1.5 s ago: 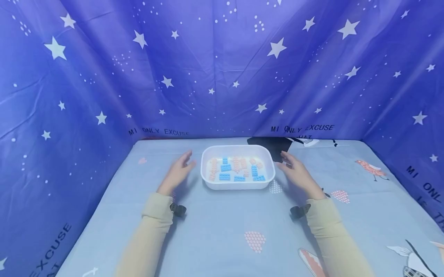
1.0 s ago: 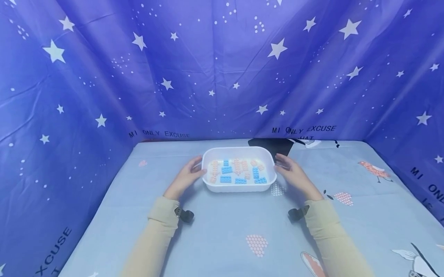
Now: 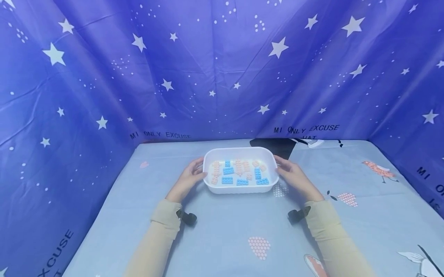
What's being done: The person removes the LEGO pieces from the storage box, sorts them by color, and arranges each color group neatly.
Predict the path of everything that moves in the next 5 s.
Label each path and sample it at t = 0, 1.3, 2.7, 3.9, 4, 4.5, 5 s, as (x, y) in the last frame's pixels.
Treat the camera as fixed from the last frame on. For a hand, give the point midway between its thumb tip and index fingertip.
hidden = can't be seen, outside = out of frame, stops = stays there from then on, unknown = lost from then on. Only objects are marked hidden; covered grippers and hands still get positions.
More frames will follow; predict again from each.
right hand: (280, 162) (280, 165) (258, 160) (228, 174) (227, 174) (220, 178) (216, 182)

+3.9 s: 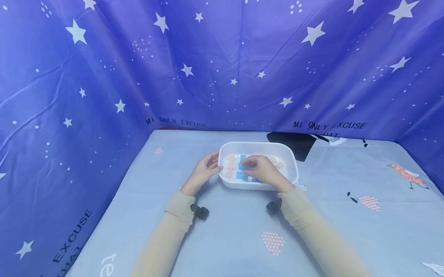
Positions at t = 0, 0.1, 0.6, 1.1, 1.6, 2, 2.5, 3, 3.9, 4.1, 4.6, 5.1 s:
small square pink LEGO brick: (228, 174) (228, 174) (228, 174) (228, 174) (230, 174) (229, 174) (229, 170) (228, 167) (227, 184) (225, 190) (221, 200) (221, 204)
right hand: (245, 168) (244, 168) (236, 172) (232, 175) (233, 175) (234, 175) (234, 170) (233, 166) (231, 185) (227, 192) (224, 202) (224, 207)

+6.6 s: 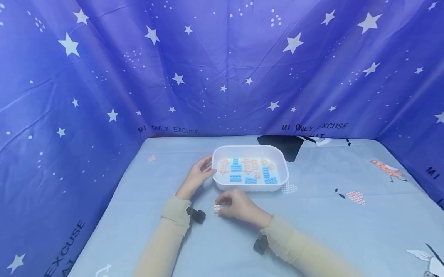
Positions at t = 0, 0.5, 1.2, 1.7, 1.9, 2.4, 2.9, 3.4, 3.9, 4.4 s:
right hand: (219, 210) (221, 200) (228, 170) (228, 162) (227, 161) (226, 162) (225, 165) (225, 167) unknown

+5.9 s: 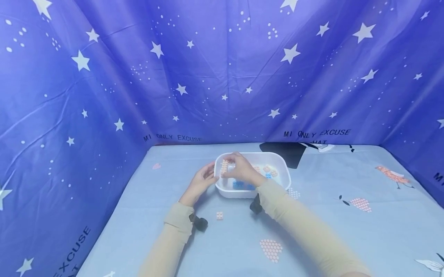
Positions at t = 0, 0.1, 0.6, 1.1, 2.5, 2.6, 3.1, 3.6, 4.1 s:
long pink LEGO piece: (224, 167) (224, 167) (228, 173) (228, 192) (230, 216) stops
right hand: (226, 167) (226, 167) (229, 173) (228, 193) (231, 216) (231, 217) (230, 218) (231, 219) (233, 215)

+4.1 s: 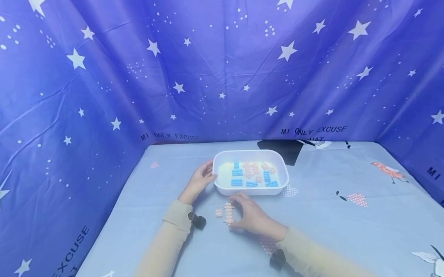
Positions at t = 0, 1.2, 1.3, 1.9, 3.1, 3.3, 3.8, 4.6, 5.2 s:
right hand: (232, 213) (244, 179) (246, 175) (249, 166) stops

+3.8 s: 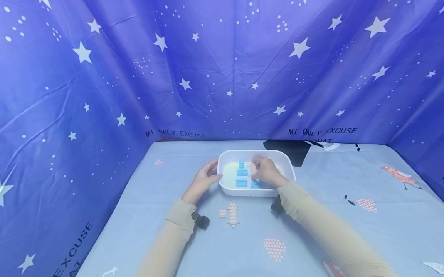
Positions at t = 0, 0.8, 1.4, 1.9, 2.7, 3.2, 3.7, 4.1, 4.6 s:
long pink LEGO piece: (253, 169) (253, 169) (253, 168) (254, 168) (253, 175) (254, 189) (251, 205) (248, 210) (249, 212)
right hand: (256, 170) (255, 170) (255, 168) (255, 168) (255, 175) (256, 190) (251, 205) (249, 212) (248, 214)

